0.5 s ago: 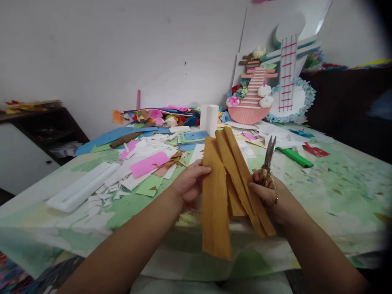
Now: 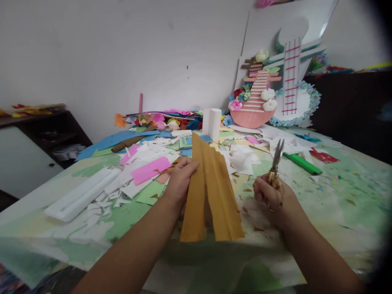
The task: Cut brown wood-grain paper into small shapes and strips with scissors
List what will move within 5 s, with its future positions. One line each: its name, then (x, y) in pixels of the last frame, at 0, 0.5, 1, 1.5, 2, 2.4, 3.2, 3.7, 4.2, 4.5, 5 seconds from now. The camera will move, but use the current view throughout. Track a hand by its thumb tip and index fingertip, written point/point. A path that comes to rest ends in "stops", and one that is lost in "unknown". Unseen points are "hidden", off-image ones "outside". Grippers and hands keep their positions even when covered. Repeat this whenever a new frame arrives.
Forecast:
pleated brown wood-grain paper sheet: (211, 192) (193, 187) (185, 197) (172, 215) (167, 221) (163, 226) (140, 246) (133, 241) (147, 216) (192, 163) (210, 152)
gold-handled scissors: (274, 172) (251, 176) (199, 228) (169, 260) (164, 268) (160, 272) outside outside (150, 257) (200, 206) (217, 184)
left hand: (199, 161)/(191, 170) (182, 157)/(181, 162) (165, 183)/(165, 179) (134, 213)/(133, 215) (140, 236)/(140, 228) (133, 252)/(133, 230) (110, 270)/(118, 258) (95, 266)/(102, 249) (132, 238)/(137, 243) (182, 191)/(187, 192) (205, 176)/(207, 179)
right hand: (254, 180)/(261, 187) (243, 182)/(238, 194) (195, 212)/(188, 258) (168, 242)/outside (159, 254)/outside (152, 261)/outside outside outside (132, 291)/(144, 291) (184, 223)/(184, 212) (206, 186)/(202, 189)

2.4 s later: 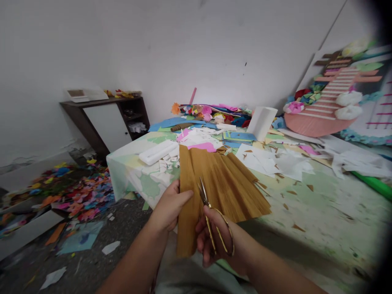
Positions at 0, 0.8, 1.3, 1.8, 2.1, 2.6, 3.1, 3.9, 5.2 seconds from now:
pleated brown wood-grain paper sheet: (216, 186) (207, 188) (202, 183) (215, 170) (254, 144) (268, 140) (256, 148) (258, 146) (257, 142)
gold-handled scissors: (209, 214) (201, 216) (200, 224) (217, 193) (257, 176) (269, 169) (265, 171) (270, 175) (269, 177)
left hand: (195, 193)/(194, 182) (190, 192)/(189, 191) (183, 185)/(182, 181) (205, 179)/(203, 186) (242, 162)/(241, 167) (261, 158)/(260, 163) (257, 162)/(255, 166) (263, 173)/(262, 180) (271, 154)/(259, 160)
right hand: (205, 204)/(197, 231) (200, 215)/(192, 238) (202, 226)/(188, 249) (214, 200)/(207, 213) (246, 180)/(239, 178) (261, 166)/(251, 171) (257, 170)/(252, 176) (265, 177)/(252, 178) (261, 177)/(255, 182)

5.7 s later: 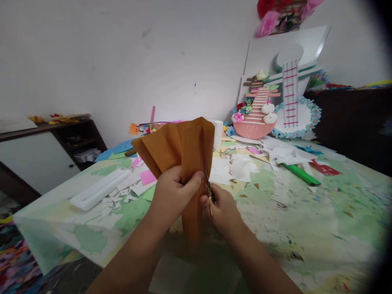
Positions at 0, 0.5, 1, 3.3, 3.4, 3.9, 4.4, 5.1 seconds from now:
pleated brown wood-grain paper sheet: (185, 159) (182, 158) (182, 158) (193, 146) (178, 141) (164, 153) (137, 184) (137, 184)
brown wood-grain paper strip: hidden hidden hidden (152, 192) (144, 180) (120, 176) (136, 176) (190, 188)
gold-handled scissors: (209, 189) (206, 189) (207, 188) hidden (198, 145) (192, 145) (186, 145) (213, 173)
left hand: (200, 173)/(193, 185) (196, 171)/(193, 174) (201, 174)/(197, 180) (186, 154)/(191, 152) (181, 147)/(186, 146) (165, 147)/(169, 148) (161, 142)/(165, 143) (191, 159)/(199, 157)

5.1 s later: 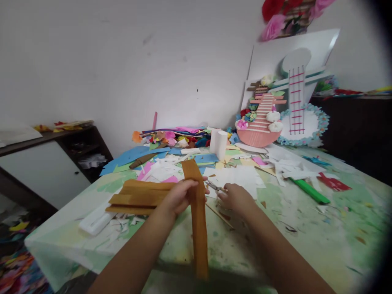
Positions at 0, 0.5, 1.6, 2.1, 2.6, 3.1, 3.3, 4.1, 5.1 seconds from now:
brown wood-grain paper strip: (198, 216) (207, 224) (201, 232) (201, 227) (204, 228) (200, 216) (196, 213) (206, 203) (208, 222)
gold-handled scissors: (219, 190) (227, 205) (227, 205) (227, 205) (227, 205) (218, 191) (218, 190) (225, 182) (217, 192)
left hand: (198, 184)/(206, 180) (215, 208)/(222, 209) (212, 211)/(219, 213) (212, 206)/(219, 210) (222, 201)/(222, 201) (197, 174)/(198, 174) (196, 172)/(195, 168) (201, 166)/(201, 166) (208, 176)/(208, 175)
right hand: (221, 193)/(224, 192) (223, 183)/(221, 185) (218, 193)/(218, 191) (222, 184)/(222, 187) (221, 184)/(218, 188) (221, 197)/(223, 201) (221, 196)/(223, 193) (220, 184)/(223, 187) (210, 197)/(217, 194)

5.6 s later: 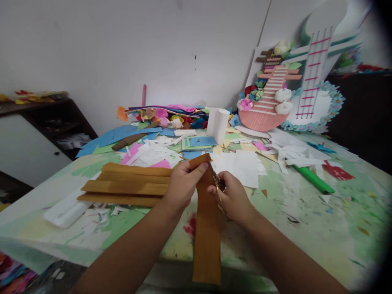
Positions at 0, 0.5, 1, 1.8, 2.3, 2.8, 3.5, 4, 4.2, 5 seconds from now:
brown wood-grain paper strip: (207, 219) (212, 219) (205, 211) (194, 205) (181, 218) (188, 240) (189, 194) (198, 171) (204, 170) (184, 152)
gold-handled scissors: (217, 182) (218, 175) (221, 179) (233, 184) (233, 184) (219, 184) (222, 181) (224, 178) (226, 171) (217, 179)
left hand: (207, 164)/(207, 162) (205, 165)/(206, 162) (197, 162)/(200, 158) (202, 165)/(202, 162) (189, 190)/(186, 177) (185, 210)/(178, 196) (183, 170)/(177, 166) (200, 158)/(196, 156) (208, 166)/(204, 162) (201, 163)/(199, 159)
right hand: (208, 186)/(217, 186) (211, 178)/(220, 183) (224, 176)/(221, 179) (206, 186)/(203, 189) (207, 199)/(208, 189) (219, 186)/(221, 182) (225, 184)/(229, 180) (222, 177)/(224, 183) (216, 174)/(220, 176) (210, 185)/(222, 183)

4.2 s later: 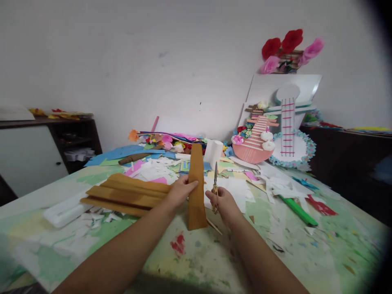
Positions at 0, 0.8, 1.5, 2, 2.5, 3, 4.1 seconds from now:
brown wood-grain paper strip: (197, 186) (183, 168) (181, 168) (182, 167) (181, 167) (181, 167) (185, 164)
gold-handled scissors: (215, 188) (206, 193) stops
right hand: (207, 192)/(210, 195) (200, 201)/(211, 201) stops

